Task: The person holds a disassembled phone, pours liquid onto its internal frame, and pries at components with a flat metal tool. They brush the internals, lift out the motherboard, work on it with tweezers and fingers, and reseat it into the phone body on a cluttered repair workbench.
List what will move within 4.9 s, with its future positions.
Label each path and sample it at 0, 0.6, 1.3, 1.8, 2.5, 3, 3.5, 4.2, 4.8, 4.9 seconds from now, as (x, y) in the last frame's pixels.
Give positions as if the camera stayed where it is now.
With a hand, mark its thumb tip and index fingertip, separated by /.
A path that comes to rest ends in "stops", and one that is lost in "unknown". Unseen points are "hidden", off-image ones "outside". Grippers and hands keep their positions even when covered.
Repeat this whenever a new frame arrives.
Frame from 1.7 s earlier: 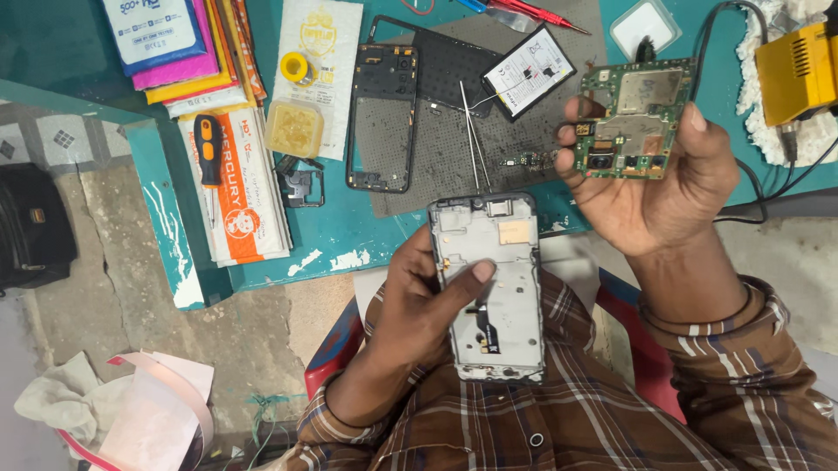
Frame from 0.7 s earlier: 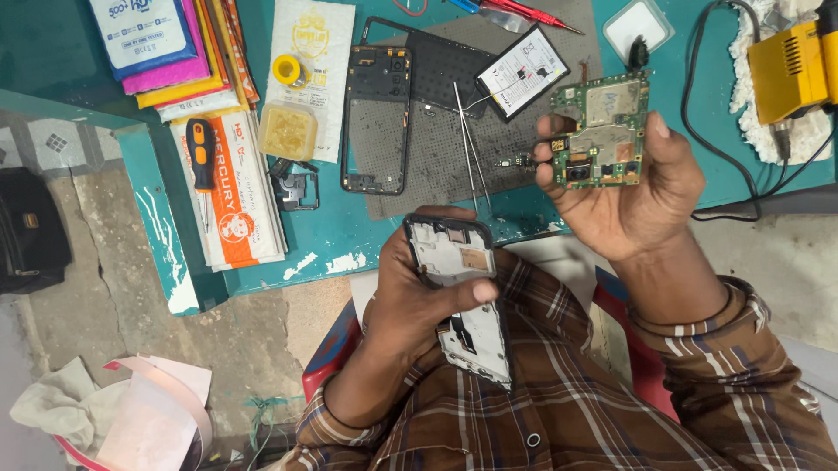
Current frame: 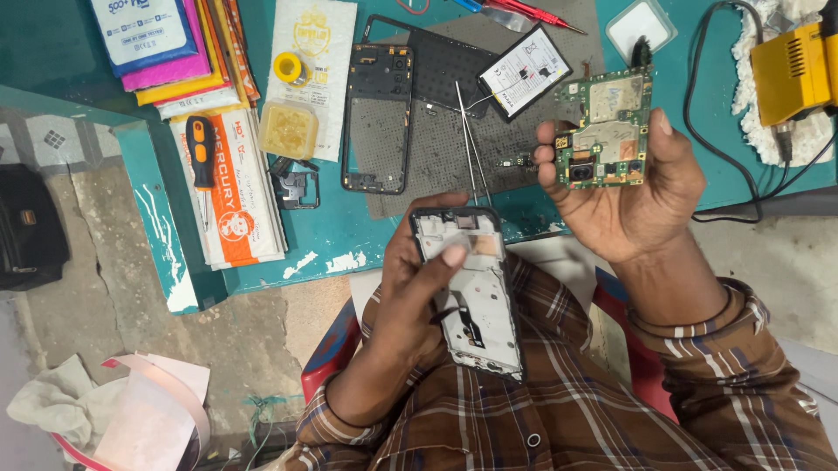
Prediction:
opened phone body with silver internal frame: (469, 292) (473, 289) (487, 275) (510, 279) (507, 284) stops
green phone motherboard: (604, 130) (602, 133) (630, 136) (505, 232) (502, 236) stops
left hand: (478, 257)/(463, 202) (520, 290)/(464, 194) (530, 277)/(465, 184) (518, 275)/(501, 213) (515, 277)/(499, 209) (515, 279)/(498, 209) (516, 279)/(498, 211) (514, 280)/(496, 210) stops
right hand: (671, 113)/(584, 120) (669, 116)/(584, 123) (687, 147)/(627, 122) (506, 277)/(514, 220) (512, 280)/(514, 213) (513, 281)/(514, 213) (513, 282)/(515, 218) (512, 283)/(504, 227) (516, 283)/(502, 211) (518, 284)/(501, 219)

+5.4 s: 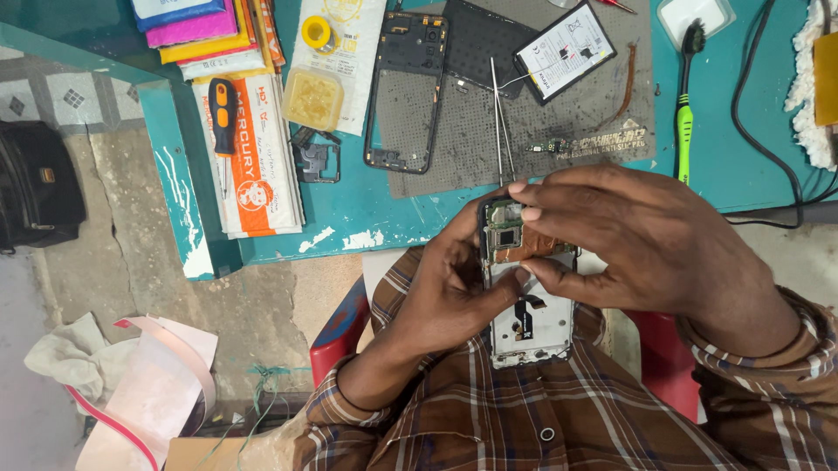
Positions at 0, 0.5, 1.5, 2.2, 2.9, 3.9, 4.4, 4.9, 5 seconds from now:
opened phone body with silver internal frame: (529, 280) (531, 276) (527, 276) (527, 277) (536, 282) (540, 277) (550, 279) (540, 255) (539, 252)
green phone motherboard: (528, 232) (592, 231) (525, 223) (525, 225) (535, 231) (542, 232) (553, 232) (535, 208) (533, 202)
left hand: (527, 276)/(520, 193) (531, 273)/(528, 184) (530, 270)/(519, 178) (529, 272)/(519, 179) (534, 283)/(527, 189) (535, 279)/(524, 179) (539, 279)/(523, 178) (503, 231)/(511, 175) (504, 227)/(511, 173)
right hand: (535, 279)/(531, 217) (578, 269)/(604, 209) (542, 257)/(562, 209) (537, 259)/(552, 215) (528, 274)/(533, 210) (554, 208)/(544, 190) (528, 228)/(519, 201) (553, 225)/(547, 164) (549, 229)/(553, 155)

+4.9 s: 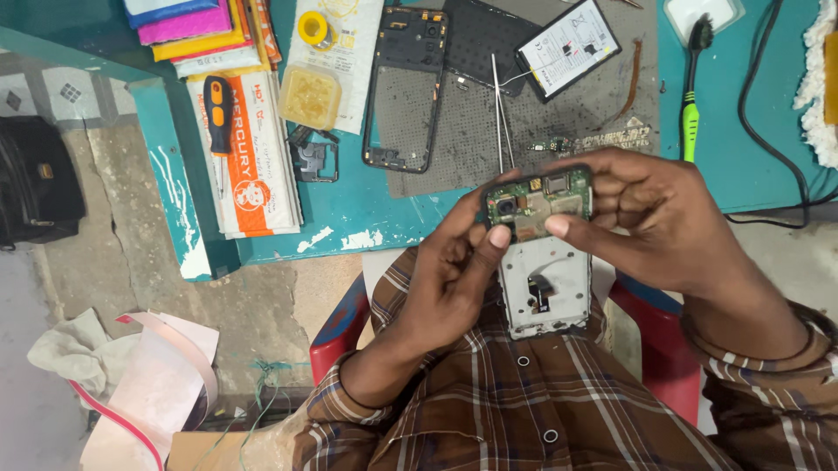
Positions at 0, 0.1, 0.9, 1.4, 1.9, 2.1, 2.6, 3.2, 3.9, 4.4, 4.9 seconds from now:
green phone motherboard: (537, 208) (535, 202) (535, 209) (529, 199) (530, 197) (533, 199) (537, 198) (543, 203) (536, 217) (541, 231) (529, 221)
left hand: (504, 231)/(513, 173) (506, 227)/(513, 171) (532, 268)/(508, 164) (524, 260)/(494, 157) (498, 233)/(494, 164) (499, 233)/(493, 161) (509, 237)/(501, 156) (523, 258)/(508, 165) (504, 240)/(509, 177) (532, 251)/(527, 198) (521, 237)/(513, 184)
right hand: (555, 225)/(550, 163) (552, 229)/(556, 155) (576, 248)/(532, 218) (558, 246)/(521, 211) (553, 254)/(514, 224) (552, 250)/(536, 213) (575, 246)/(564, 188) (583, 249)/(581, 197) (584, 221)/(582, 190) (559, 216)/(554, 200) (555, 205)/(554, 192)

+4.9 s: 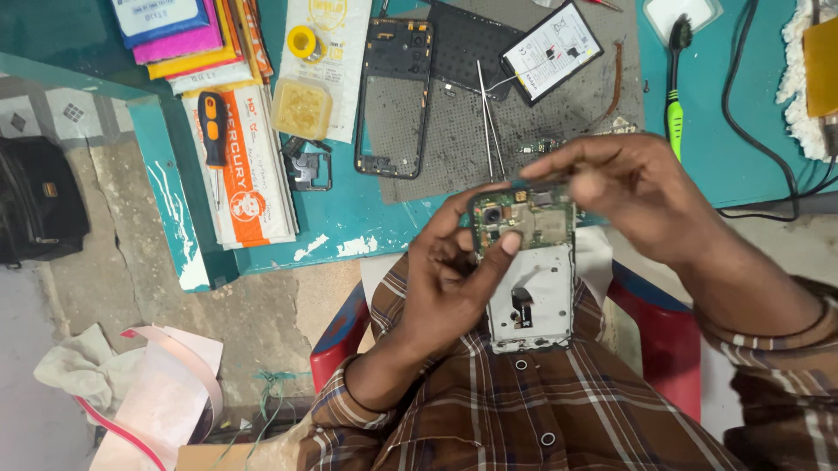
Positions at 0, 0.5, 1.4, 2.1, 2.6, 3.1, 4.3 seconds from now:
opened phone body with silver internal frame: (526, 268) (509, 246) (515, 263) (523, 271) (530, 249) (557, 202) (564, 206)
green phone motherboard: (522, 222) (497, 203) (489, 225) (497, 245) (498, 215) (511, 150) (513, 164)
left hand: (514, 238)/(505, 187) (493, 219)/(477, 182) (525, 227)/(508, 184) (534, 247)/(511, 215) (530, 219)/(522, 180) (552, 144)/(548, 120) (556, 155)/(540, 116)
right hand: (548, 206)/(546, 192) (549, 242)/(548, 227) (555, 245)/(555, 212) (558, 242)/(559, 222) (554, 221)/(551, 199) (578, 157)/(576, 135) (578, 171)/(578, 136)

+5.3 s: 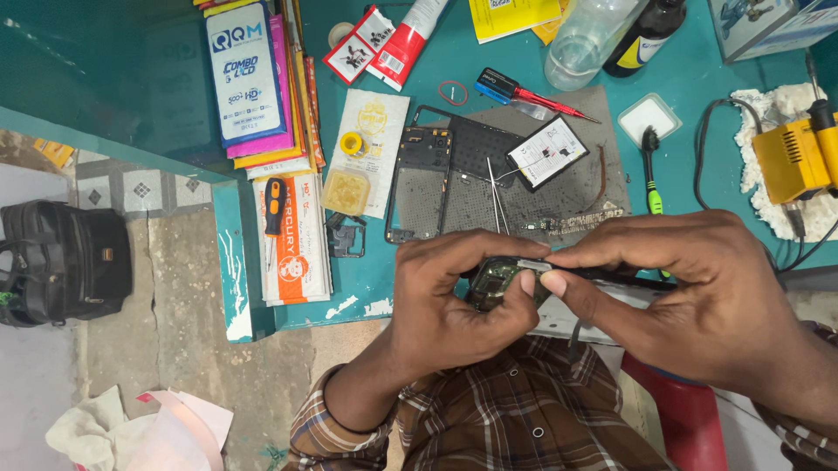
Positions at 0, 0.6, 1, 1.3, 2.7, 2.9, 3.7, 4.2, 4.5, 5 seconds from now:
left hand: (526, 277)/(534, 248) (525, 275)/(534, 250) (527, 280)/(531, 255) (529, 285)/(530, 258) (534, 291)/(536, 265) (539, 290)/(536, 263) (538, 293)/(543, 259) (539, 288)/(542, 255) (542, 288)/(544, 256) (523, 270)/(533, 244)

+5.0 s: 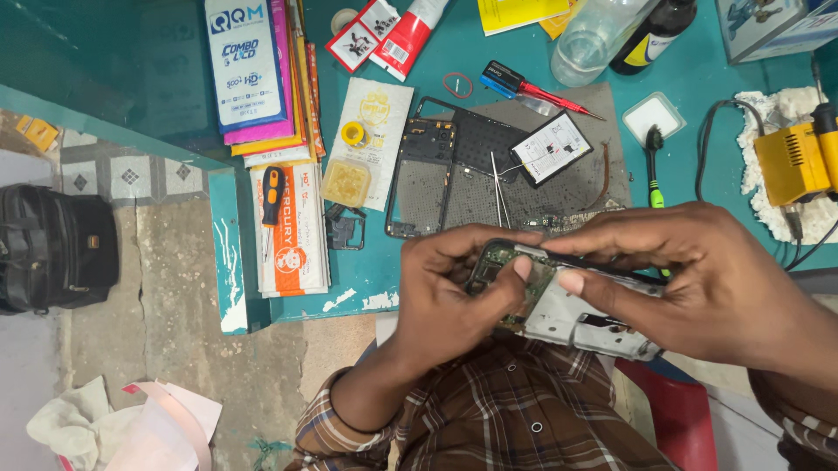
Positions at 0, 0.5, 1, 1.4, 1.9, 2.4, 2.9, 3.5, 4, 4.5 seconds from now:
opened phone body with silver internal frame: (570, 301) (565, 306) (570, 301) (548, 280) (502, 259) (467, 322) (464, 325) (467, 312) (475, 308) (491, 287)
green phone motherboard: (508, 283) (506, 281) (505, 280) (474, 267) (430, 257) (414, 317) (414, 320) (413, 312) (419, 306) (433, 284)
left hand: (525, 266)/(536, 240) (525, 264)/(530, 245) (521, 261)/(525, 245) (486, 233)/(485, 222) (431, 223)/(432, 221) (416, 288)/(419, 282) (416, 294)/(418, 288) (412, 284)/(413, 280) (420, 278)/(422, 272) (428, 272)/(426, 291)
right hand: (572, 285)/(546, 251) (571, 290)/(543, 251) (572, 285)/(542, 252) (623, 235)/(586, 235) (618, 262)/(587, 217) (544, 349)/(535, 286) (533, 347)/(524, 292) (543, 329)/(576, 336) (549, 328)/(539, 273) (575, 304)/(567, 270)

